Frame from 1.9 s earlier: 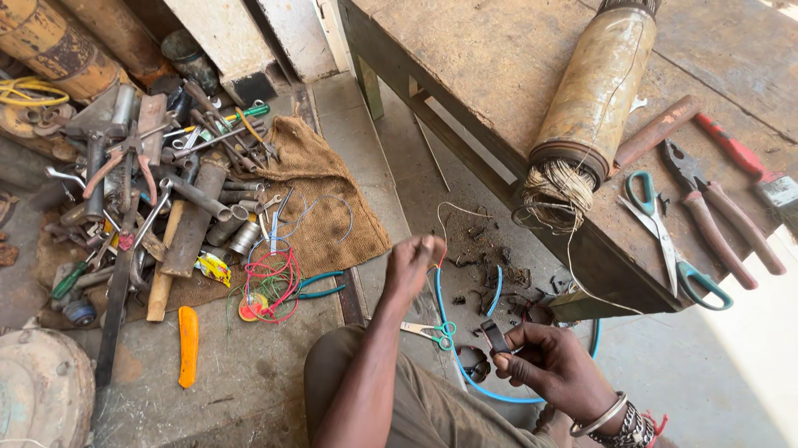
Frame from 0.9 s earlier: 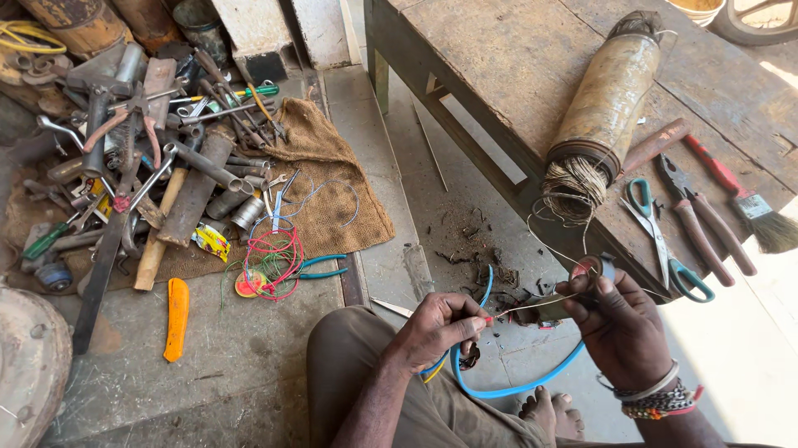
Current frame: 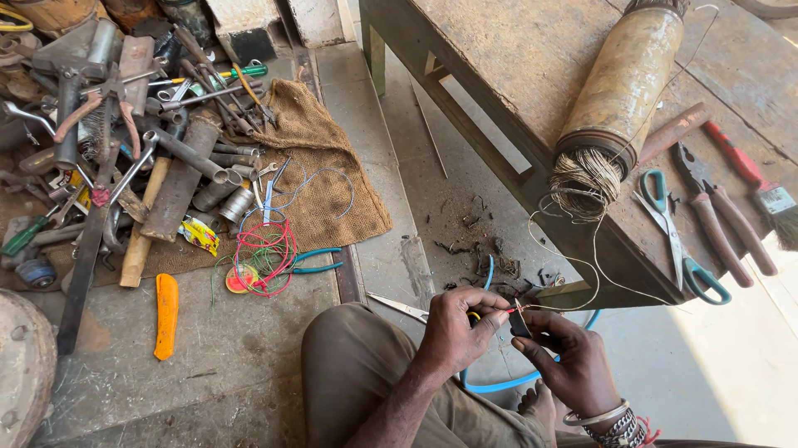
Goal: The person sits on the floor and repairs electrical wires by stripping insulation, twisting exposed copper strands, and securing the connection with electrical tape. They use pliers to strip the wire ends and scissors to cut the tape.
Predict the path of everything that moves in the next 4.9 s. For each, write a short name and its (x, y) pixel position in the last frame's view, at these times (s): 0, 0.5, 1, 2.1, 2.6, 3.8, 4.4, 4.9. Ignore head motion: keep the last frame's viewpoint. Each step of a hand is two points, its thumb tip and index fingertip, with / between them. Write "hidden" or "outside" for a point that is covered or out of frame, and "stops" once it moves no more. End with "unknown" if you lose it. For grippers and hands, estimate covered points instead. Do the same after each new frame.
black electrical tape roll: (519, 324) (522, 323) (519, 326) (513, 348) (512, 349) (522, 352) (529, 293) (501, 336)
blue three-core cable: (480, 388) (480, 390) (479, 390) (487, 392) (484, 392) (488, 380) (519, 363) (520, 351)
thin white motor lead wire: (576, 264) (579, 262) (577, 262) (549, 254) (543, 259) (534, 259) (538, 239) (540, 255)
left hand: (506, 315)/(503, 306) (505, 316)/(510, 304) (507, 318)/(507, 308) (504, 324)/(511, 321) (501, 319)/(507, 316) (499, 330)/(499, 325) (506, 322)/(497, 325) (494, 322)/(488, 322)
right hand: (517, 344)/(523, 319) (521, 341)/(526, 316) (520, 344)/(524, 321) (536, 342)/(516, 316) (528, 348)/(504, 326) (519, 324)/(520, 323) (536, 312)/(533, 271) (509, 322)/(515, 327)

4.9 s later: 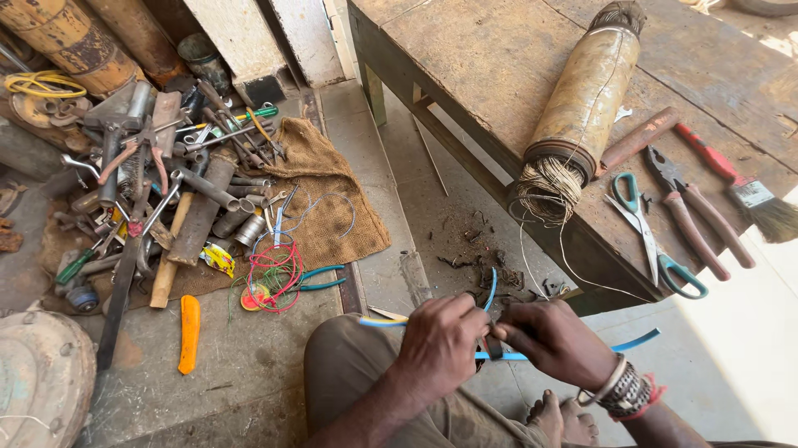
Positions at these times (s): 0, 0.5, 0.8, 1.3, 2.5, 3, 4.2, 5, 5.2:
black electrical tape roll: (494, 342) (511, 356) (510, 301) (502, 358) hidden (497, 337) (499, 356) (504, 337) (505, 332)
blue three-core cable: (511, 356) (475, 389) (495, 352) (485, 347) (504, 343) (480, 343) (477, 340) (504, 326) (534, 332)
right hand: (500, 328)/(508, 333) (511, 355)/(513, 334) (512, 326)/(516, 283) (496, 329)/(490, 313) (494, 323)/(498, 325) (507, 348)/(502, 328) (508, 344)/(499, 315) (488, 296)/(503, 306) (512, 369)/(506, 299)

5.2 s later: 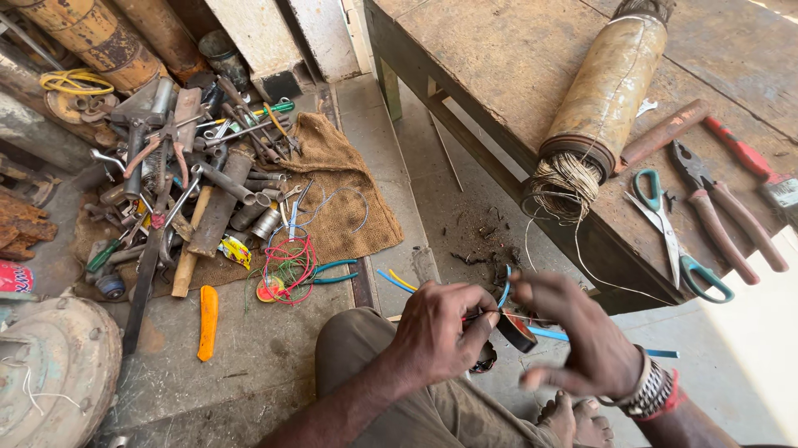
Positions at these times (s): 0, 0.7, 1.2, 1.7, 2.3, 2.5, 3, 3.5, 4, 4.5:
black electrical tape roll: (516, 331) (518, 298) hidden hidden (526, 361) (526, 337) (529, 346) hidden hidden hidden
blue three-core cable: (546, 332) (517, 335) (495, 337) (529, 332) (525, 330) (567, 337) (640, 352) (516, 336) (525, 341) (519, 343)
thin white motor lead wire: (527, 249) (533, 251) (533, 259) (525, 249) (522, 244) (536, 263) (545, 275) (513, 262) (540, 273) (528, 255)
left hand: (491, 320)/(487, 318) (505, 335)/(504, 325) (499, 318)/(497, 319) (498, 331)/(504, 320) (497, 335)/(497, 338) (503, 322)/(504, 323) (503, 336)/(500, 336) (475, 279)/(474, 278) (480, 311)/(489, 294) (496, 306)/(496, 307)
right hand: (522, 369)/(517, 297) (512, 304)/(522, 307) (513, 370)/(512, 351) (517, 274)/(521, 303) (544, 322)/(527, 300) (550, 341)/(539, 316) (514, 369)/(517, 355) outside/(457, 433) (482, 401)/(468, 375) (537, 312)/(525, 285)

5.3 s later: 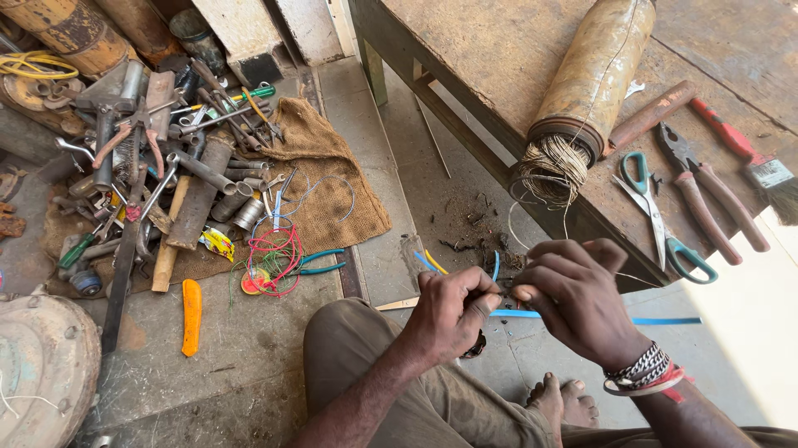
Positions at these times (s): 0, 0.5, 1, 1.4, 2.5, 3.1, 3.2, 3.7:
blue three-core cable: (516, 314) (509, 357) (524, 334) (518, 352) (483, 379) (477, 382) stops
thin white motor lead wire: (515, 236) (514, 230) (511, 230) (518, 232) (531, 245) (525, 239) (524, 239) (519, 234)
left hand: (497, 300)/(490, 301) (498, 311)/(490, 309) (499, 305)/(493, 308) (502, 321)/(501, 304) (483, 335)/(487, 319) (341, 268)/(334, 272) (323, 286)/(317, 279) (400, 274)/(396, 258)
right hand: (517, 296)/(524, 280) (528, 315)/(518, 299) (520, 310)/(519, 298) (530, 308)/(534, 294) (551, 301)/(544, 284) (545, 329)/(531, 307) (570, 349)/(553, 326) (754, 233)/(778, 216)

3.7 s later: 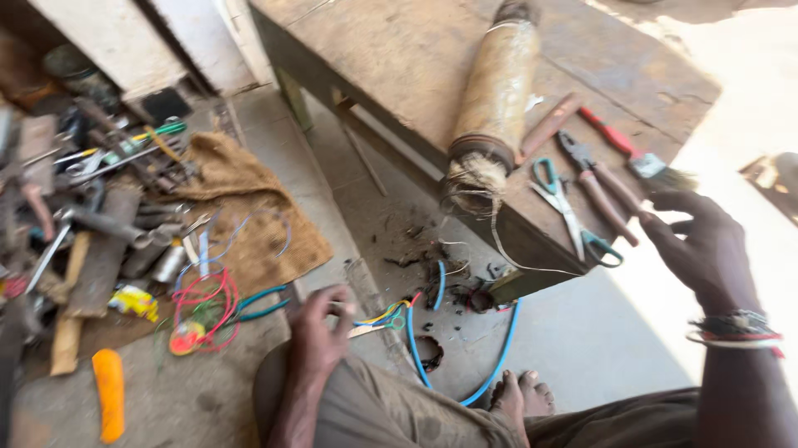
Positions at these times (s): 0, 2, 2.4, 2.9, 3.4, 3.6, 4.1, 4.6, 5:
yellow electrical tape roll: hidden hidden hidden hidden hidden (418, 315) (442, 333) (477, 294) (464, 325)
colourful plastic tape wrapper: hidden (350, 273) (382, 286) (416, 299) (448, 312) (424, 331) (439, 346) (353, 290) (340, 269)
left hand: (347, 302)/(341, 286) (342, 266)/(331, 282) unknown

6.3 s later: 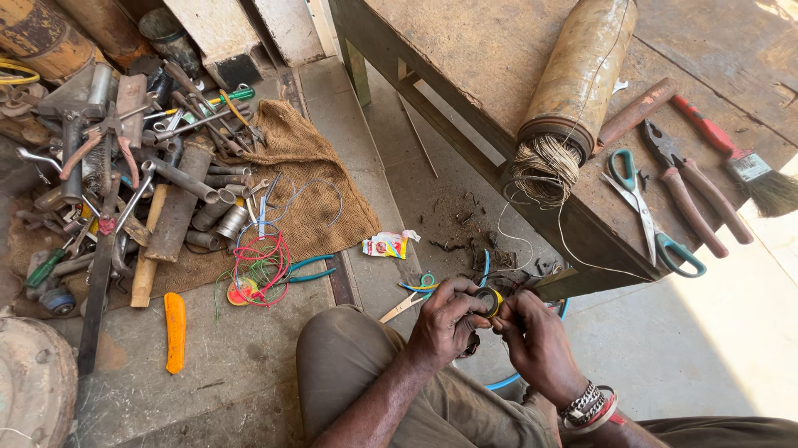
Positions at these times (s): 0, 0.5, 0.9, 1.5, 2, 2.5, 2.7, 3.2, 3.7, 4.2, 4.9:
small green-handled scissors: (411, 299) (411, 299) (411, 299) (411, 299) (419, 295) (458, 309) (474, 315) (520, 330) (529, 349) (517, 348) (475, 336)
yellow electrical tape roll: (487, 302) (489, 303) (475, 316) (472, 322) (412, 260) (430, 269) (420, 272) (433, 280) (453, 298) (461, 305) (381, 272)
left hand: (491, 319)/(484, 302) (492, 321)/(484, 305) (498, 323)/(477, 316) (475, 323)/(479, 317) (408, 248)/(410, 234) (419, 255)/(434, 240) (404, 255)/(428, 242) (425, 259)/(443, 249) (446, 276)/(491, 259) (465, 306)/(509, 264) (402, 282)/(377, 246)
right hand: (500, 318)/(507, 319) (500, 317)/(510, 311) (524, 305)/(530, 303) (543, 290)/(541, 274) (447, 296)/(435, 280) (434, 300)/(413, 284) (434, 304)/(435, 299) (551, 360)/(544, 345) (560, 399)/(539, 353) (551, 404)/(528, 360) (506, 371)/(497, 353)

